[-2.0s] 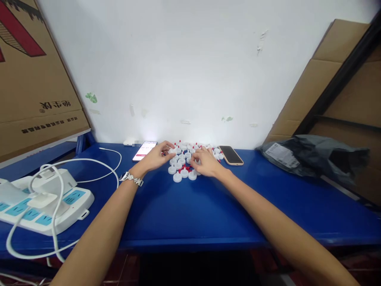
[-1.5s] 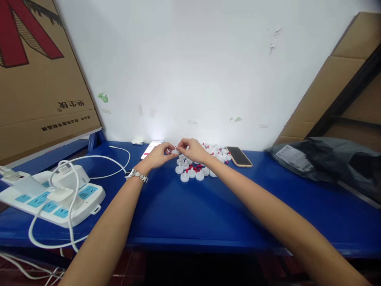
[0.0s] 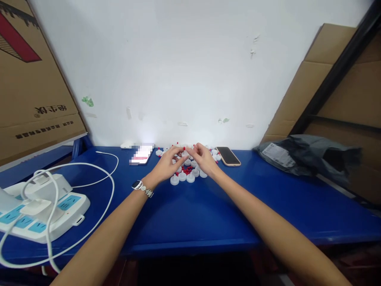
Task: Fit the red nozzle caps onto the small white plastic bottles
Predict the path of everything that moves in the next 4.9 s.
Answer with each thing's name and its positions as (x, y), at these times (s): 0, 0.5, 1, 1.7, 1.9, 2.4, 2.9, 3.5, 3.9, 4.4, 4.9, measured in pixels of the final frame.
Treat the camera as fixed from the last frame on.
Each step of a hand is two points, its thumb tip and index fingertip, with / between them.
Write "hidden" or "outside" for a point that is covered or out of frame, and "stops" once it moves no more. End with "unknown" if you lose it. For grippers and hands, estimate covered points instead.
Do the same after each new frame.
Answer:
white plastic nozzle top: (185, 152) (186, 154) (186, 151) (183, 150) (185, 152) (182, 151) (174, 152) hidden hidden hidden hidden
white plastic nozzle top: hidden hidden hidden hidden hidden hidden hidden hidden (175, 152) (178, 148) (188, 155)
left hand: (188, 157)/(189, 153) (189, 160)/(190, 151) (189, 154)/(188, 148) (186, 151)/(184, 152) (188, 158)/(188, 149) (178, 143)/(182, 154) (178, 157)/(177, 151) (159, 157)/(167, 149) (162, 160)/(170, 153) (176, 156)/(176, 147) (192, 160)/(192, 153)
right hand: (186, 150)/(194, 156) (192, 148)/(194, 159) (191, 143)/(193, 157) (188, 145)/(191, 159) (190, 144)/(193, 158) (196, 140)/(197, 154) (187, 161)/(187, 160) (171, 150)/(169, 151) (174, 148)/(176, 147) (181, 146)/(183, 147) (192, 148)/(195, 161)

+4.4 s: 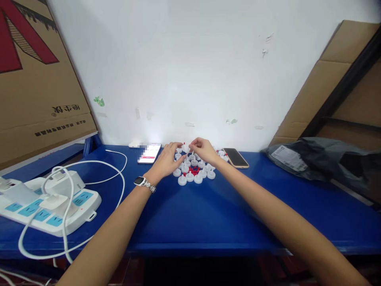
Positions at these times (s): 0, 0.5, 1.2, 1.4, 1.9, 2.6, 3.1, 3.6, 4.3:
white plastic nozzle top: (186, 149) (197, 156) (187, 156) (186, 152) hidden hidden hidden hidden hidden
white plastic nozzle top: hidden hidden hidden hidden hidden (185, 148) (192, 152) (194, 156) (187, 151)
left hand: (185, 156)/(184, 147) (202, 161)/(201, 153) (192, 161)/(189, 155) (185, 158)/(184, 151) (172, 157)/(178, 152) (175, 156)/(180, 153) (194, 157)/(192, 148) (197, 161)/(199, 154) (190, 153)/(188, 150)
right hand: (189, 146)/(191, 148) (201, 149)/(203, 161) (194, 157)/(195, 157) (190, 148)/(190, 150) (183, 150)/(183, 150) (187, 149)/(190, 149) (194, 147)/(196, 154) (197, 151)/(202, 161) (201, 153)/(208, 162)

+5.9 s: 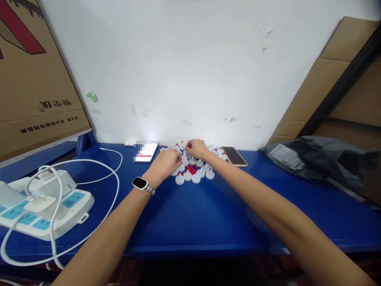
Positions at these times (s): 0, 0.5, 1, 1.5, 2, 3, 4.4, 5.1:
white plastic nozzle top: hidden (183, 147) (183, 144) (195, 157) (195, 157) (202, 155) hidden hidden
white plastic nozzle top: hidden hidden hidden hidden hidden hidden (185, 142) (199, 160)
left hand: (182, 162)/(181, 163) (176, 155)/(175, 158) (176, 156)/(174, 161) (193, 153)/(190, 159) (194, 152)/(190, 161) (189, 157)/(188, 160) (179, 158)/(176, 162) (196, 158)/(193, 164)
right hand: (188, 147)/(187, 150) (185, 144)/(186, 143) (184, 146)/(184, 142) (196, 154)/(195, 154) (198, 150)/(195, 158) (201, 157)/(201, 156) (186, 136)/(185, 136) (197, 163)/(196, 157)

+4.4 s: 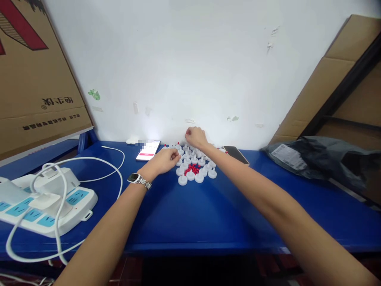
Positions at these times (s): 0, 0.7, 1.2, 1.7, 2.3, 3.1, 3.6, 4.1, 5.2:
white plastic nozzle top: (187, 141) (202, 159) (202, 154) (204, 153) (209, 153) hidden hidden hidden hidden
white plastic nozzle top: hidden hidden hidden hidden hidden hidden (176, 147) (189, 143) (178, 142)
left hand: (182, 157)/(178, 161) (199, 157)/(196, 163) (202, 149)/(196, 161) (205, 150)/(198, 163) (200, 162)/(196, 162) (179, 163)/(176, 167) (178, 162)/(175, 168) (183, 154)/(180, 151) (183, 136)/(183, 147)
right hand: (188, 135)/(187, 135) (200, 162)/(199, 156) (205, 151)/(204, 159) (206, 148)/(208, 160) (208, 148)/(209, 149) (186, 139)/(184, 138) (177, 143)/(179, 142) (188, 138)/(191, 143) (210, 140)/(211, 154)

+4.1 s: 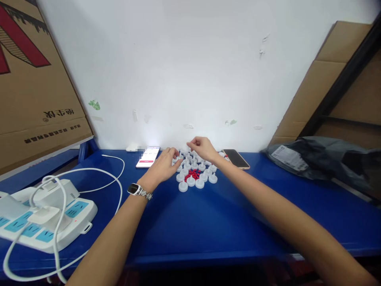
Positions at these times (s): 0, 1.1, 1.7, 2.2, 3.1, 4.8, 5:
white plastic nozzle top: (189, 149) (177, 148) (183, 158) hidden hidden hidden hidden
left hand: (183, 160)/(180, 157) (182, 143)/(182, 153) (189, 162)/(185, 156) (171, 173)/(169, 174) (161, 171)/(164, 172) (196, 154)/(195, 165) (198, 154)/(194, 165)
right hand: (187, 144)/(190, 148) (209, 145)/(210, 159) (187, 154)/(188, 155) (178, 144)/(177, 144) (166, 157)/(171, 154) (202, 150)/(202, 162) (203, 149)/(204, 164)

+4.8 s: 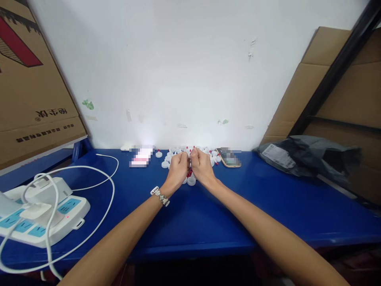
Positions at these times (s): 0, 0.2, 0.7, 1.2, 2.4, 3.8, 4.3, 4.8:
white plastic nozzle top: (159, 154) (159, 154) (159, 154) hidden (159, 148) (193, 157) (193, 161) (199, 157)
left hand: (187, 152)/(186, 164) (188, 153)/(185, 164) (189, 160)/(188, 164) (166, 160)/(172, 157) (154, 162)/(160, 159) (191, 152)/(189, 165) (192, 154)/(190, 165) (188, 156)/(186, 164)
right hand: (192, 149)/(192, 161) (193, 148)/(193, 162) (198, 145)/(198, 154) (188, 152)/(188, 151) (161, 147)/(162, 146) (194, 157)/(194, 159) (194, 154)/(194, 161) (200, 153)/(198, 155)

